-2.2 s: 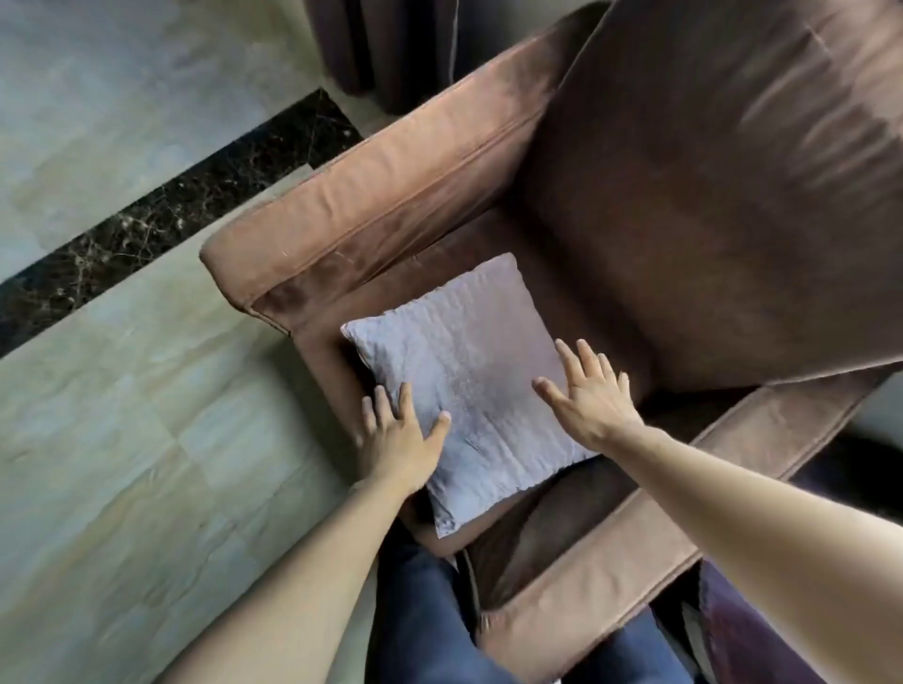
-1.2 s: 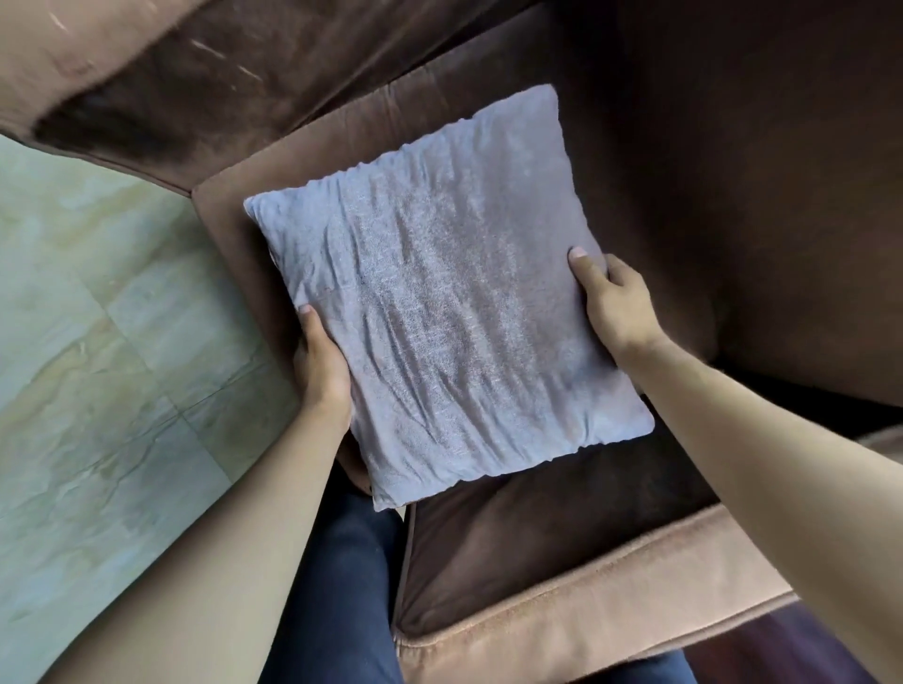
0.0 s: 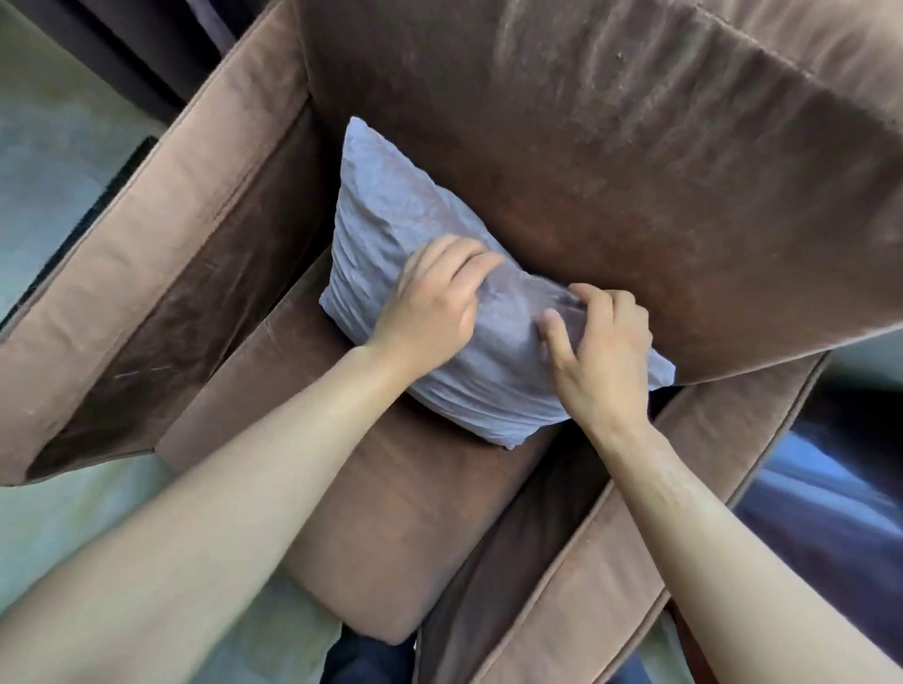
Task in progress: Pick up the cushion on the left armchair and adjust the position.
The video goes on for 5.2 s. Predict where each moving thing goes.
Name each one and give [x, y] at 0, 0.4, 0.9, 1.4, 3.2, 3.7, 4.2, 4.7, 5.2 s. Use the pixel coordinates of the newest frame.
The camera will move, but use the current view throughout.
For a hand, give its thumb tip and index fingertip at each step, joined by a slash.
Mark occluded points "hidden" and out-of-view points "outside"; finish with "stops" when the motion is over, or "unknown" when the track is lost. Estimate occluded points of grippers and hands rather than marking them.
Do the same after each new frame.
wrinkled gray-lavender cushion: [480, 327] [490, 343] [513, 331] [502, 314] [455, 284] [467, 290] [483, 299] [439, 311] [434, 292]
left hand: [456, 285]/[485, 260] [562, 313]/[553, 303] [567, 279]/[553, 263] [410, 178]/[391, 172] [680, 352]/[664, 347] unknown
right hand: [552, 314]/[577, 291] [646, 383]/[648, 358] [667, 375]/[669, 362] [671, 370]/[669, 361] [511, 439]/[512, 430] unknown

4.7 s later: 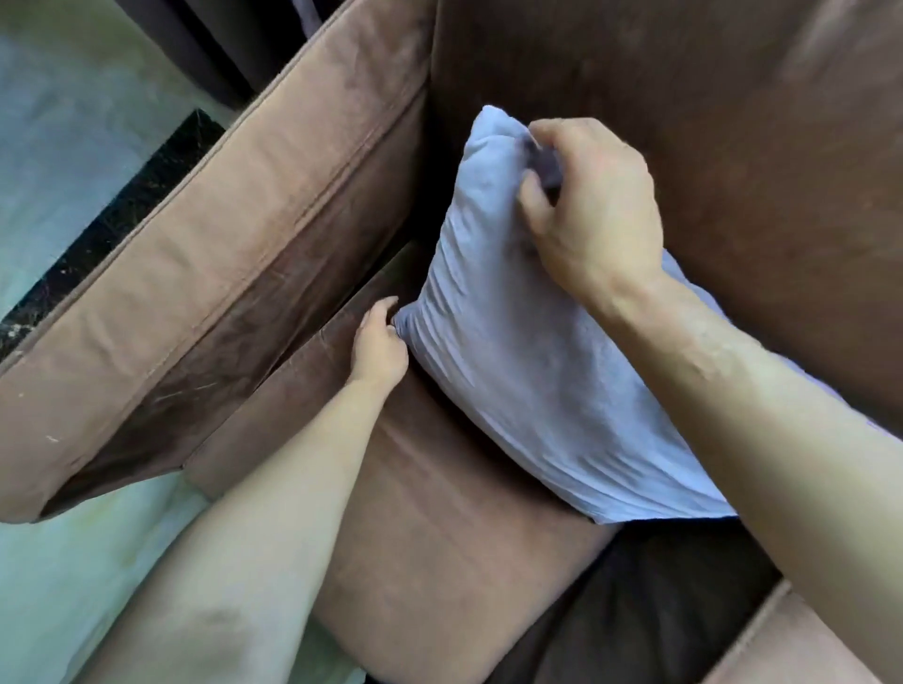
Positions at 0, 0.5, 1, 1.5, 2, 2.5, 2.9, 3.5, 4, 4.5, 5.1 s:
wrinkled gray-lavender cushion: [564, 360] [560, 335] [567, 343] [598, 355] [611, 355] [633, 371] [624, 373] [624, 373] [624, 373] [582, 363] [567, 349]
left hand: [387, 334]/[396, 303] [387, 351]/[406, 335] [380, 353]/[376, 338] [519, 150]/[499, 147] [481, 137]/[483, 150] [586, 238]/[488, 193] [513, 342]/[470, 334] [544, 313]/[532, 343] [570, 327]/[550, 353] [564, 230]/[576, 221] [622, 368]/[608, 347]
right hand: [533, 166]/[533, 134] [527, 108]/[529, 106] [618, 199]/[615, 179] [738, 349]/[739, 340] [790, 367]/[782, 369] outside [769, 514]/[736, 541] [774, 490]/[748, 480] [720, 497]/[701, 481] [838, 431]/[829, 420] [791, 438]/[764, 447]

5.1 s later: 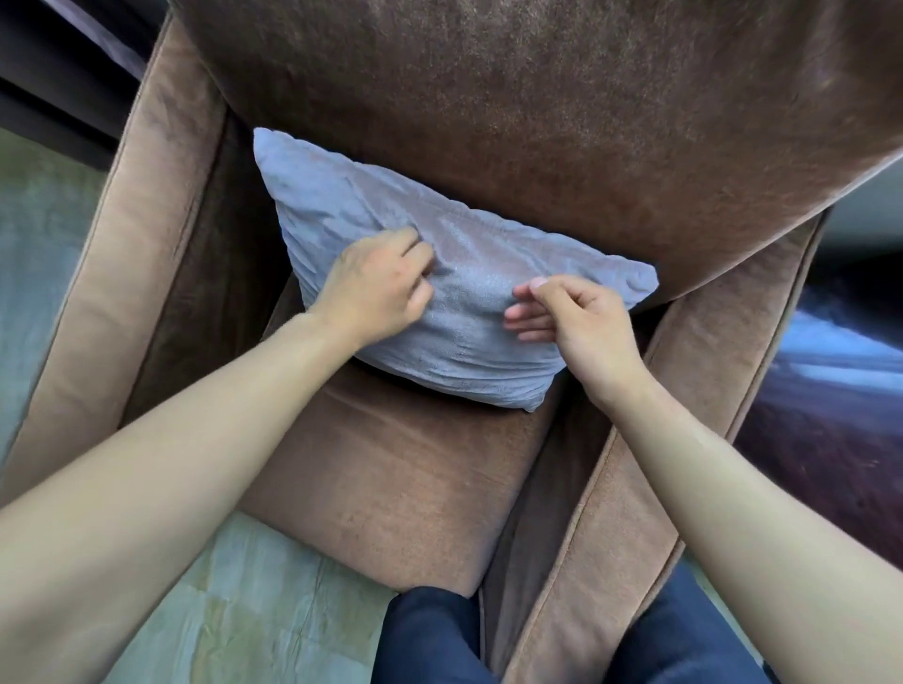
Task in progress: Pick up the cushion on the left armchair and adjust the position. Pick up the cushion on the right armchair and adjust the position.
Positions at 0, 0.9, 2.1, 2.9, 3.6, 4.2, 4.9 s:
left hand: [415, 276]/[410, 265] [416, 464]/[384, 403] outside outside outside outside outside
right hand: [540, 282]/[519, 295] [508, 444]/[547, 372] outside outside outside outside outside

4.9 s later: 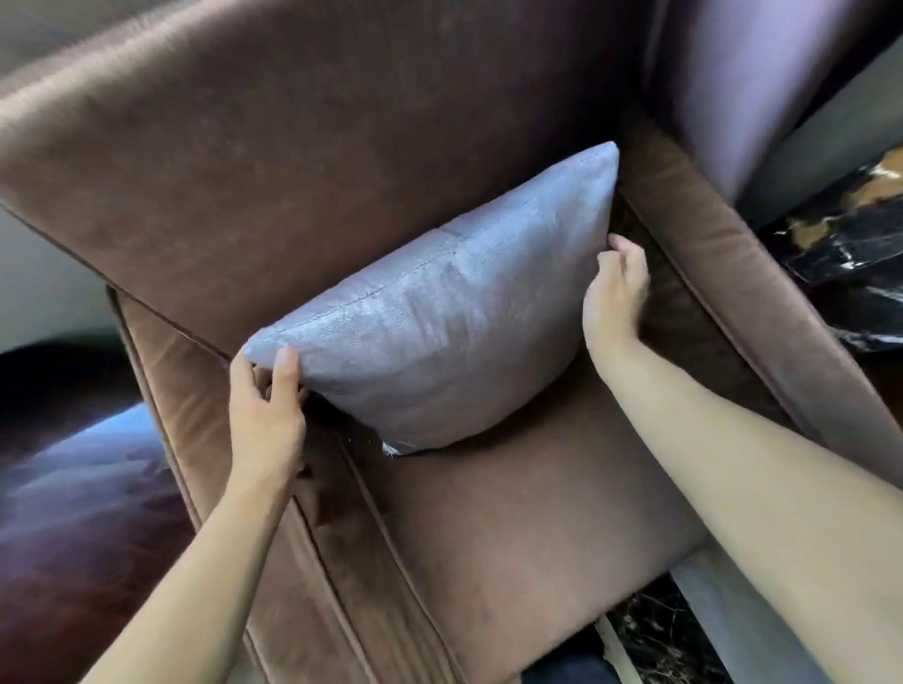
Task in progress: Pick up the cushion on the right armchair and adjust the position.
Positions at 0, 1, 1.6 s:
left hand: [291, 346]/[283, 331] [259, 345]/[271, 364] [252, 345]/[262, 350]
right hand: [599, 259]/[600, 240] [595, 129]/[596, 174] [636, 165]/[605, 193]

